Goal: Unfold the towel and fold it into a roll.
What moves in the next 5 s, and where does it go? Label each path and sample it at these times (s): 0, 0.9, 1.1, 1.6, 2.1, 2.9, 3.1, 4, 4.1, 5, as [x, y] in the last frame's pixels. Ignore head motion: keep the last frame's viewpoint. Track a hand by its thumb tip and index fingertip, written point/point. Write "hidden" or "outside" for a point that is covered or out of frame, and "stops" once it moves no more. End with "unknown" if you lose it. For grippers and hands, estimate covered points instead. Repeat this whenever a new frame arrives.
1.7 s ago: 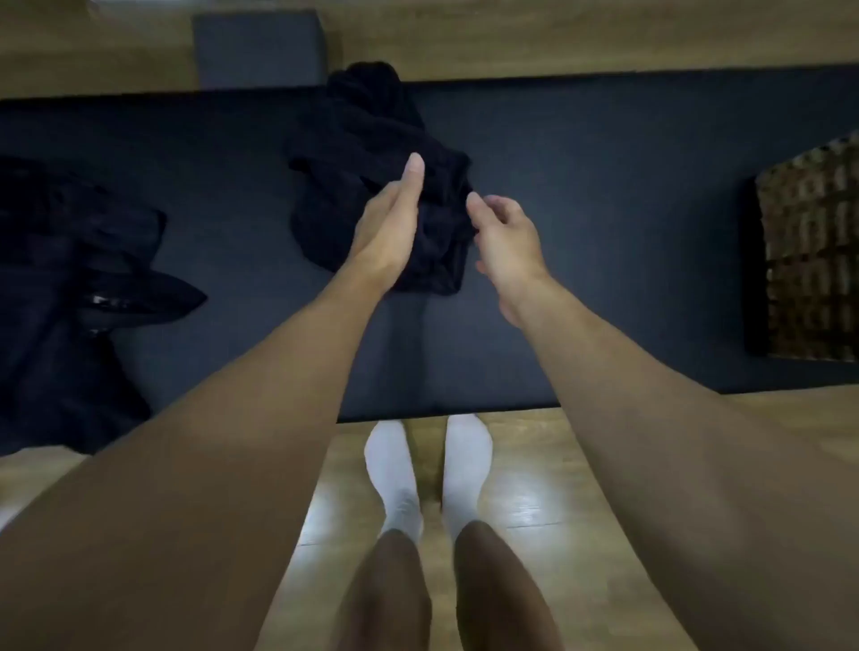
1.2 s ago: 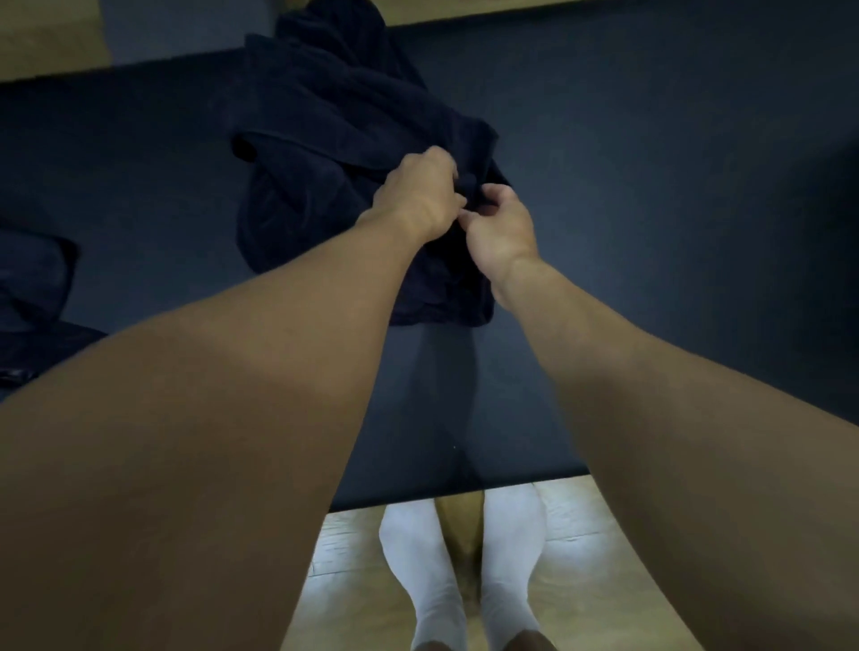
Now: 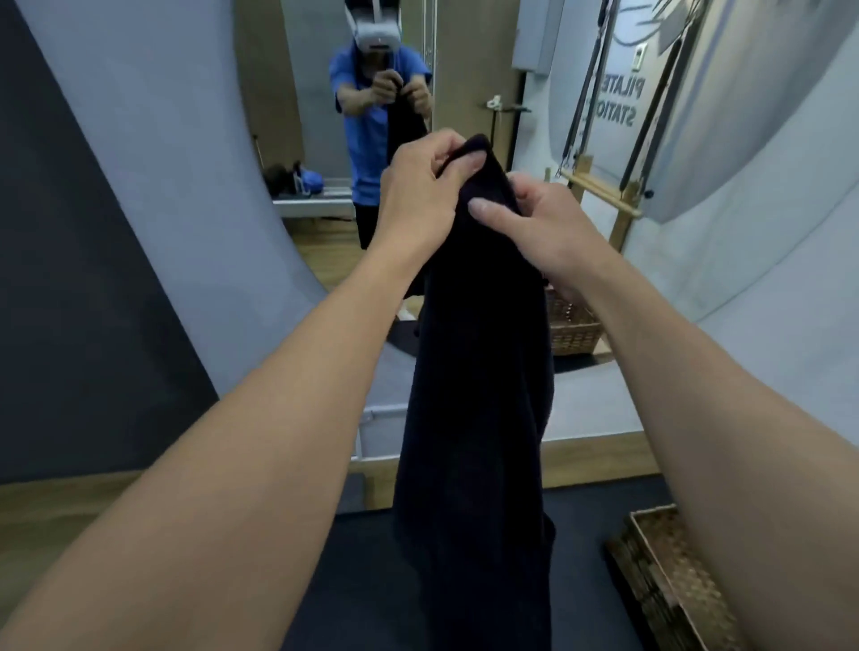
navy towel with white lettering: [476, 416] [543, 372] [528, 364] [468, 368] [415, 366] [425, 449] [445, 405] [847, 485] hidden outside
left hand: [485, 154]/[483, 172] [381, 320]/[378, 334] [357, 239]/[355, 260] [364, 134]/[371, 148] [290, 111]/[300, 128] [261, 307]/[282, 306] [291, 273]/[315, 271] unknown
right hand: [476, 208]/[473, 205] [717, 33]/[703, 56] [743, 110]/[728, 124] [642, 175]/[635, 177] [541, 251]/[544, 267] [608, 277]/[595, 261] [597, 269]/[587, 241] outside outside outside

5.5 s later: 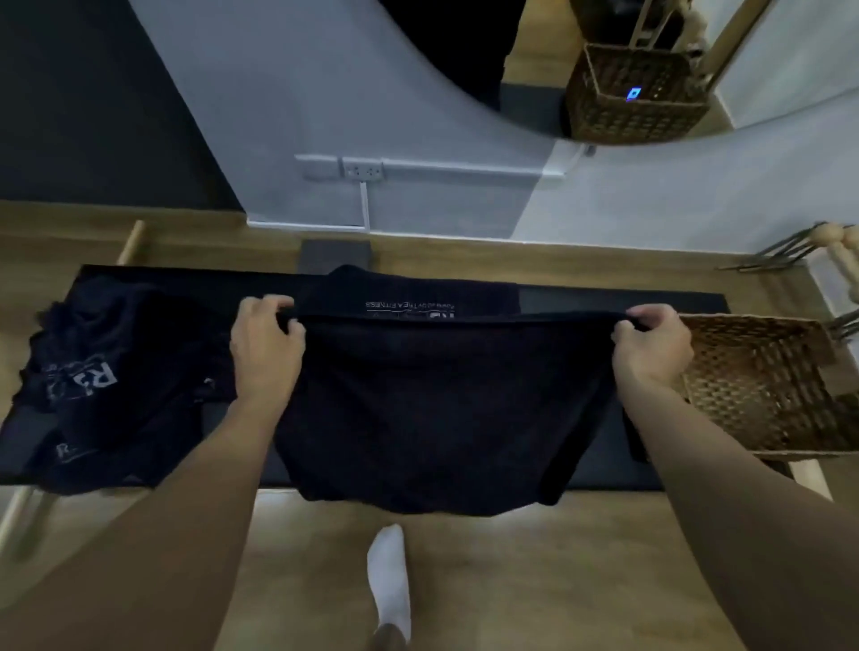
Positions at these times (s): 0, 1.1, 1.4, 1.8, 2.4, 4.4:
navy towel with white lettering: [436, 396] [416, 356] [416, 356] [410, 378] [410, 348] [432, 394]
left hand: [287, 316]/[286, 301] [371, 316]/[368, 309] [362, 416]/[361, 418] [351, 473]/[353, 490] [311, 387]/[306, 400] [299, 385]/[302, 383]
right hand: [625, 325]/[626, 313] [470, 316]/[472, 307] [473, 398]/[476, 395] [501, 470]/[524, 492] [526, 376]/[521, 385] [579, 387]/[577, 388]

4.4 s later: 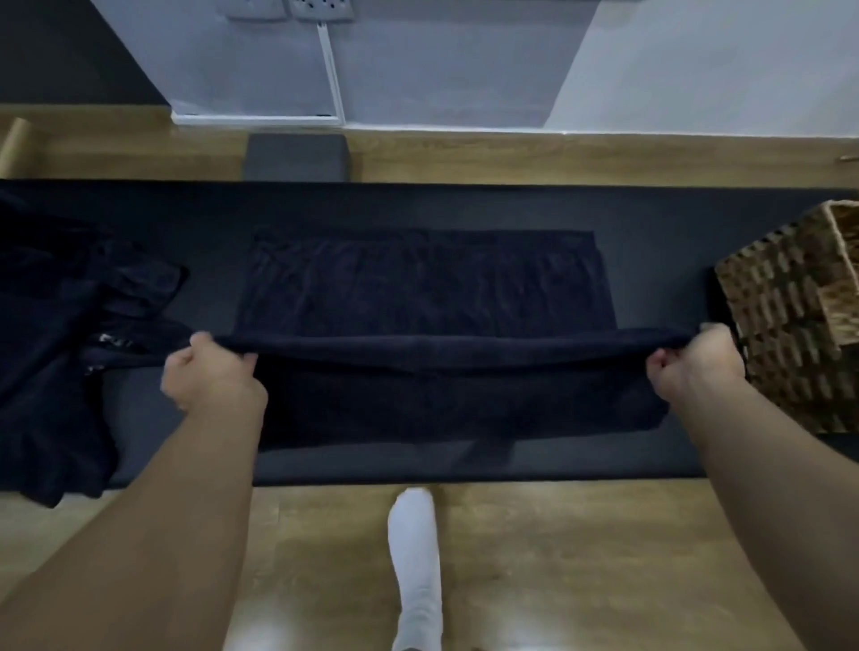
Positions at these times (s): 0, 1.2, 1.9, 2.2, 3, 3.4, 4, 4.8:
navy towel with white lettering: [436, 342] [418, 306] [422, 311] [420, 308] [424, 305] [457, 308] [425, 397] [385, 448]
left hand: [204, 335]/[213, 333] [316, 233]/[291, 215] [310, 250]/[290, 230] [311, 294]/[285, 281] [251, 305]/[220, 291] [393, 287]/[368, 298] [375, 401]/[360, 397] [301, 486]/[288, 460]
right hand: [699, 322]/[687, 326] [463, 245]/[478, 223] [484, 243]/[498, 221] [530, 235]/[546, 220] [462, 224]/[473, 214] [506, 258]/[529, 254] [483, 408]/[487, 395] [491, 475]/[507, 429]

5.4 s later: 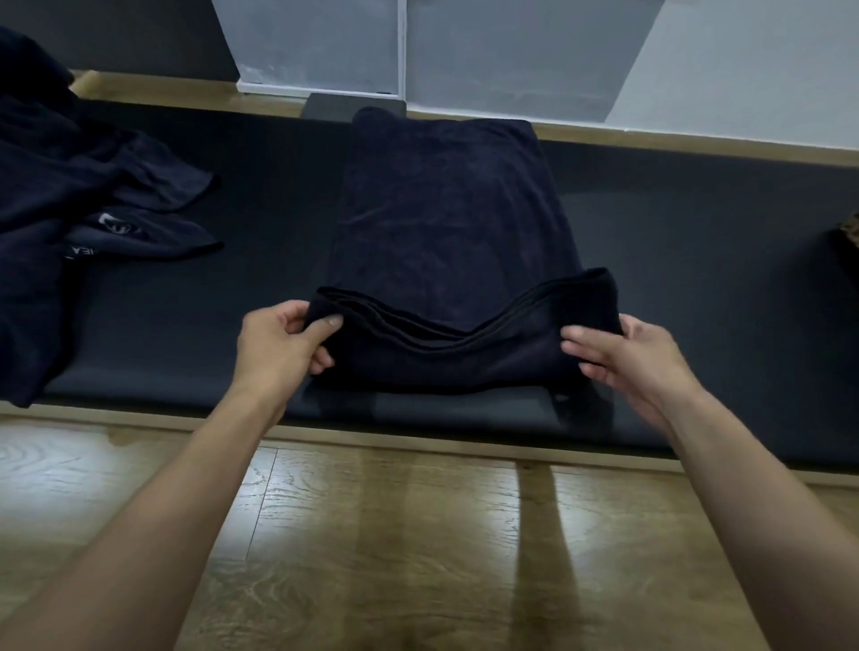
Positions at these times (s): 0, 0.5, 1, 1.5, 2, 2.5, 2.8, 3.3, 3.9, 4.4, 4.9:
navy towel with white lettering: [454, 262] [454, 275] [460, 272] [459, 273] [459, 265] [459, 269] [462, 278] [467, 275] [461, 280] [463, 281] [460, 291]
left hand: [335, 318]/[335, 319] [336, 349]/[322, 366] [366, 345]/[351, 328] [394, 366]/[396, 365] [386, 373]/[392, 342] [382, 351]/[384, 354] [387, 337]/[399, 305] [408, 357]/[426, 323] [390, 362]/[394, 322] [412, 373]/[431, 313] [426, 356]/[432, 308]
right hand: [573, 333]/[576, 318] [605, 338]/[625, 318] [518, 404]/[503, 371] [517, 372]/[512, 361] [501, 393]/[493, 334] [518, 358]/[510, 345] [501, 345]/[511, 352] [504, 381]/[492, 322] [513, 364]/[489, 323] [516, 348]/[470, 326] [488, 363]/[471, 318]

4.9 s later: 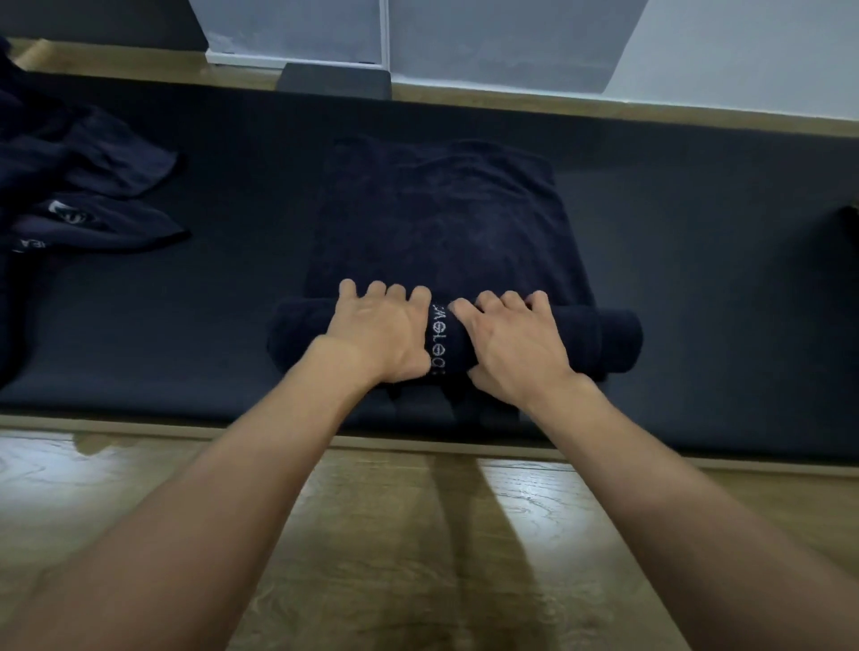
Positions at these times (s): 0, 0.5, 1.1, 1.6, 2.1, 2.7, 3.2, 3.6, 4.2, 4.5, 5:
navy towel with white lettering: [450, 282] [445, 286] [440, 291] [448, 302] [447, 306] [448, 291] [448, 278] [445, 280] [449, 277] [452, 269] [459, 230]
left hand: [413, 354]/[419, 301] [424, 349]/[418, 320] [403, 371]/[404, 329] [405, 372]/[405, 327] [412, 364]/[416, 300] [415, 343]/[421, 277] [422, 334]/[424, 264] [421, 334]/[428, 288] [420, 318]/[434, 264] [427, 321]/[437, 241] [433, 274]/[438, 232]
right hand: [481, 359]/[461, 311] [480, 378]/[454, 303] [462, 390]/[443, 299] [456, 380]/[444, 316] [468, 369]/[459, 331] [468, 347]/[456, 309] [471, 316]/[461, 264] [475, 337]/[458, 271] [462, 327]/[459, 274] [463, 312]/[463, 255] [480, 294]/[472, 201]

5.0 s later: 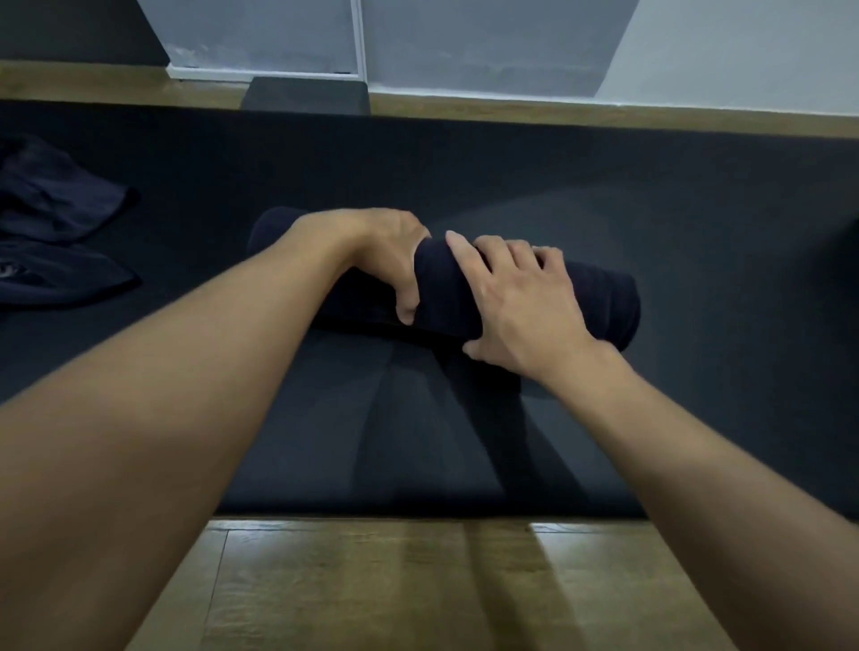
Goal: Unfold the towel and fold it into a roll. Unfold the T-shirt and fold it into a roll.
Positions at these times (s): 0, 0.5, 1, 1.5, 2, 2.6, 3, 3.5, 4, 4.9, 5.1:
navy towel with white lettering: [443, 285] [428, 288] [433, 293] [681, 313] outside outside outside outside hidden hidden hidden
navy cloth with large white print: [47, 195] [47, 195] [47, 195] [47, 195] [47, 195] [47, 195] [47, 195] [47, 195] [47, 195] outside outside
left hand: [416, 326]/[422, 273] [354, 337]/[341, 227] [431, 285]/[418, 304] [712, 317]/[628, 290] outside outside outside/[852, 222] [295, 97]/[294, 89] outside outside outside
right hand: [472, 342]/[458, 238] [500, 354]/[515, 248] [491, 364]/[512, 313] [681, 360]/[650, 383] outside outside outside [297, 130]/[299, 67] outside outside outside

